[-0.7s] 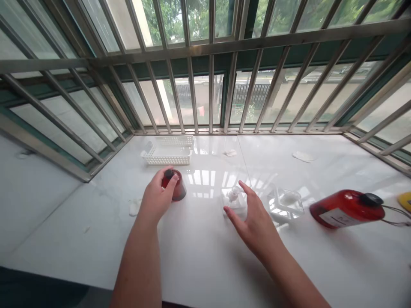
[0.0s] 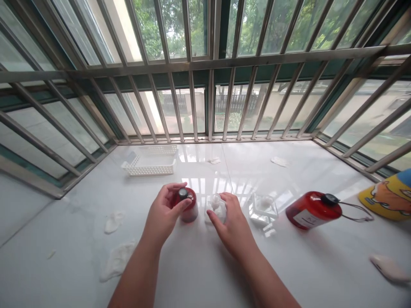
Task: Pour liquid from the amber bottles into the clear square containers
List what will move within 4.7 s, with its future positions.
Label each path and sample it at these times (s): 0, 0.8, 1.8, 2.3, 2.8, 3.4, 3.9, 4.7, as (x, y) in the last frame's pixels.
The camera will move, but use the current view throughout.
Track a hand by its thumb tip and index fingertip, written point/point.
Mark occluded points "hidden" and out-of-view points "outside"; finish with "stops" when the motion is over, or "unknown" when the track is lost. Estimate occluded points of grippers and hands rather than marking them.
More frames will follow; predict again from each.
amber bottle: (187, 204) (183, 206) (178, 205) stops
small black bottle cap: (183, 194) (183, 194) (154, 214) (154, 218) (152, 213) stops
clear square container: (216, 211) (215, 212) (215, 212) (215, 211) (215, 211) (213, 219) (212, 225) (213, 228)
white pump dispenser top: (215, 204) (216, 204) (216, 204) (216, 203) (216, 203) (214, 213) (211, 220) (211, 221)
left hand: (190, 197)/(181, 190) (190, 195)/(186, 189) (141, 211)/(153, 200) (155, 222)/(157, 219) (151, 218)/(157, 210) (186, 217)/(182, 221) (211, 242)/(204, 213) (208, 242)/(209, 215)
right hand: (212, 210)/(217, 196) (211, 211)/(217, 197) (212, 211)/(218, 197) (212, 211)/(218, 196) (213, 210)/(218, 198) (208, 215)/(217, 216) (206, 228)/(219, 225) (202, 243)/(206, 218)

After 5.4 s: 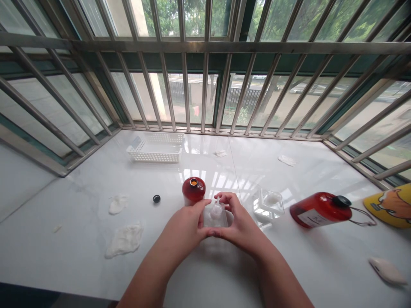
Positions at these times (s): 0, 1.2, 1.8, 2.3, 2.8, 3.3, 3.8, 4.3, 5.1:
clear square container: (216, 217) (218, 216) (219, 217) (220, 218) (223, 218) (217, 217) (216, 217) (216, 217) (221, 204)
white pump dispenser top: (216, 210) (218, 209) (218, 209) (217, 205) (221, 208) (196, 197) (121, 208) (121, 205) (124, 213)
left hand: (211, 232)/(212, 203) (212, 231)/(213, 210) (210, 230)/(217, 208) (219, 213)/(216, 209) (219, 218)/(218, 209) (203, 206)/(196, 207) (129, 208)/(116, 220) (130, 201)/(115, 210) (199, 199)/(189, 179)
right hand: (208, 232)/(217, 201) (208, 236)/(218, 202) (210, 232)/(218, 203) (210, 231)/(217, 202) (212, 230)/(217, 201) (210, 232)/(217, 204) (210, 230)/(216, 204) (209, 231)/(216, 205) (214, 212)/(226, 192)

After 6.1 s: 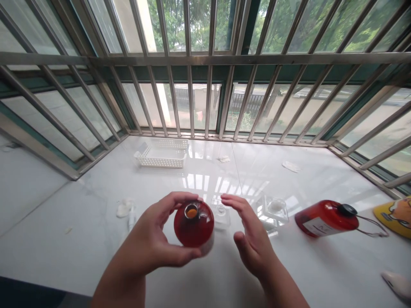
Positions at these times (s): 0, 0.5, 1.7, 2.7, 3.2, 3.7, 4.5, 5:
amber bottle: (194, 227) (216, 266) (251, 203) (253, 202) (255, 201) stops
clear square container: (222, 216) (222, 216) (205, 212) (213, 215) (214, 217) stops
left hand: (199, 255)/(195, 200) outside/(219, 218) (218, 226)/(203, 192) (226, 228)/(212, 195) (225, 230)/(215, 197) stops
right hand: (233, 236)/(222, 204) outside/(197, 244) (241, 208)/(254, 186) (250, 205)/(250, 189) (253, 205)/(249, 189) (254, 204)/(248, 190) unknown

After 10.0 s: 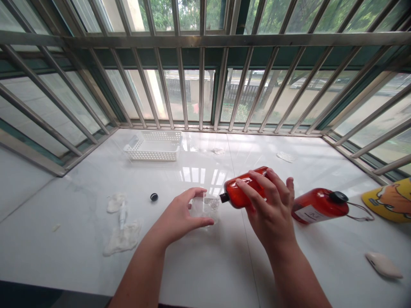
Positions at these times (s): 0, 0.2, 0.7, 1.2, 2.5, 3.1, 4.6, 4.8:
amber bottle: (248, 188) (248, 188) (247, 188) (247, 188) (244, 189) (243, 189) (241, 190) (239, 191)
right hand: (249, 193)/(239, 183) (249, 193)/(239, 183) (249, 193)/(238, 183) (249, 193)/(237, 183) (251, 195)/(234, 185) (249, 194)/(233, 185) (249, 196)/(230, 186) (244, 195)/(230, 183)

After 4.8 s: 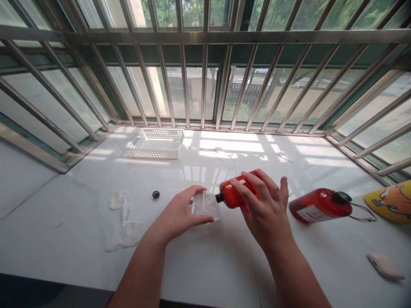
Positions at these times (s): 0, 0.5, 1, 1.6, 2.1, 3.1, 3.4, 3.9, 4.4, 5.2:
amber bottle: (241, 190) (228, 192) (225, 193) (220, 195) (220, 190) (224, 200) stops
small black bottle cap: (155, 194) (155, 194) (155, 194) (184, 184) (221, 202) (228, 193) (227, 192) (228, 192) (228, 192) (225, 190)
clear square container: (205, 207) (197, 200) (195, 204) (195, 204) hidden hidden hidden hidden hidden hidden
left hand: (215, 220)/(208, 193) (200, 211)/(195, 190) (160, 198)/(155, 184) (187, 188)/(186, 184) (229, 209)/(233, 212) (225, 210)/(230, 189) (223, 210)/(228, 188) (224, 211)/(229, 189) (224, 209)/(227, 188) (223, 211)/(220, 183)
right hand: (246, 194)/(233, 182) (226, 199)/(235, 178) (217, 204)/(229, 184) (211, 207)/(225, 183) (224, 214)/(222, 206) (230, 199)/(225, 188) (230, 199)/(225, 195) (229, 198)/(228, 191) (228, 200)/(238, 193) (248, 194)/(247, 187)

